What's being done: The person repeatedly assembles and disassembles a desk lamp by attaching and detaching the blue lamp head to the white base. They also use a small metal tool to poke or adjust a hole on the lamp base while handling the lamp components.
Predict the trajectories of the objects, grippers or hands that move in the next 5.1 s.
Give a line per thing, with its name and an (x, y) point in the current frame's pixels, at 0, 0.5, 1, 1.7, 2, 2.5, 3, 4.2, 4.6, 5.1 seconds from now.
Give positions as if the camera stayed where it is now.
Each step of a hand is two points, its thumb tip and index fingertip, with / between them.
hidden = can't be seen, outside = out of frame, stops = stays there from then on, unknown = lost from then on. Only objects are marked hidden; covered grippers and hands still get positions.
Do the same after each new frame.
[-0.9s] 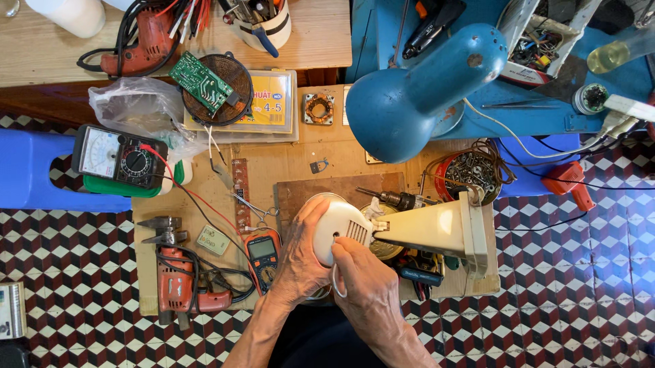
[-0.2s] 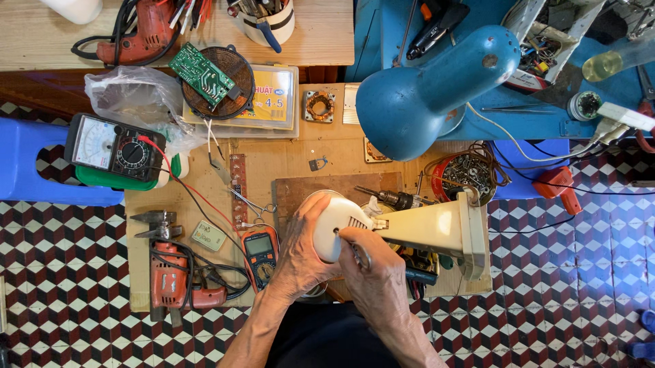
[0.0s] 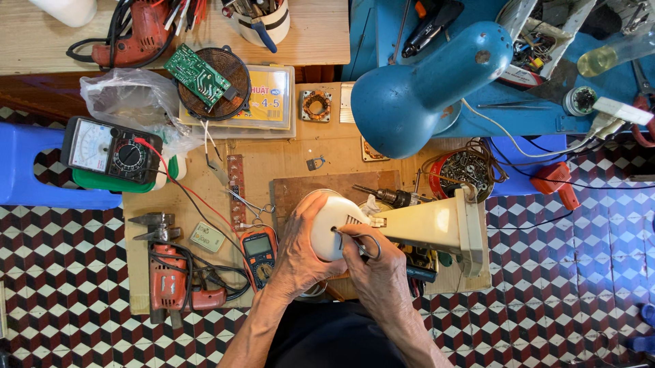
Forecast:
blue desk lamp: (430, 92) (430, 92) (430, 92) (430, 92) (430, 92) (430, 92) (388, 160) (410, 194) (418, 207) (414, 206)
cream fan body with motor housing and base: (377, 223) (377, 222) (372, 222) (370, 210) (376, 212) (371, 219) (362, 225) (345, 237) (338, 234) (340, 237)
small thin metal tool: (360, 243) (354, 237) (345, 273) (547, 114) (489, 78) hidden hidden hidden hidden hidden
left hand: (353, 264)/(324, 196) (353, 263)/(324, 195) (352, 263)/(323, 195) (351, 245)/(321, 174) (358, 245)/(315, 177) (370, 242)/(300, 200) (364, 243)/(297, 202) (365, 242)/(300, 203) (371, 243)/(307, 202) (371, 244)/(305, 205)
right hand: (346, 241)/(345, 229) (343, 236)/(343, 226) (337, 257)/(334, 238) (537, 114)/(533, 108) (508, 74)/(504, 71) (437, 107)/outside (408, 180)/(388, 125) (442, 228)/(414, 159) (451, 233)/(422, 177) (452, 230)/(420, 179)

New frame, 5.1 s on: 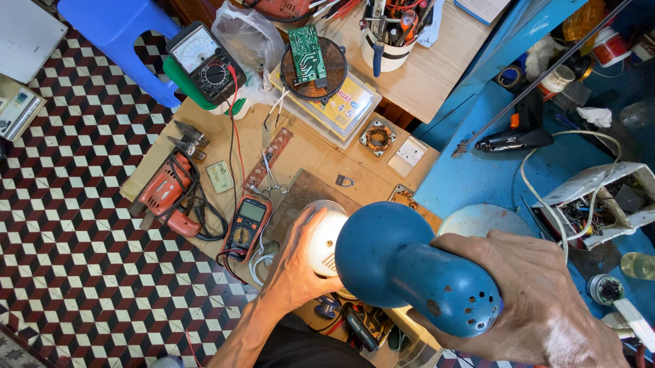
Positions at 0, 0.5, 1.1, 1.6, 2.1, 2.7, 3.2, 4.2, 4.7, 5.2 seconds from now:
blue desk lamp: (409, 266) (409, 261) (413, 270) (410, 266) (414, 263) (440, 243) (483, 176) (491, 148) (494, 153) (494, 153)
cream fan body with motor housing and base: (330, 256) (330, 257) (333, 257) (331, 256) (334, 254) (350, 256) (365, 259) (366, 258) (371, 258) (385, 302)
left hand: (351, 280)/(321, 210) (350, 280)/(322, 213) (347, 277)/(320, 210) (343, 277)/(319, 209) (346, 275)/(320, 207) (353, 283)/(323, 206) (349, 282)/(319, 208) (320, 281)/(348, 200) (340, 276)/(352, 199) (341, 328)/(346, 241)
right hand: (428, 312)/(429, 249) (429, 311)/(429, 241) (434, 322)/(435, 251) (425, 312)/(430, 244) (426, 304)/(430, 244) (442, 277)/(463, 223) (475, 204)/(509, 152) (488, 179)/(526, 113) (557, 221)/(557, 219) (546, 223)/(558, 218)

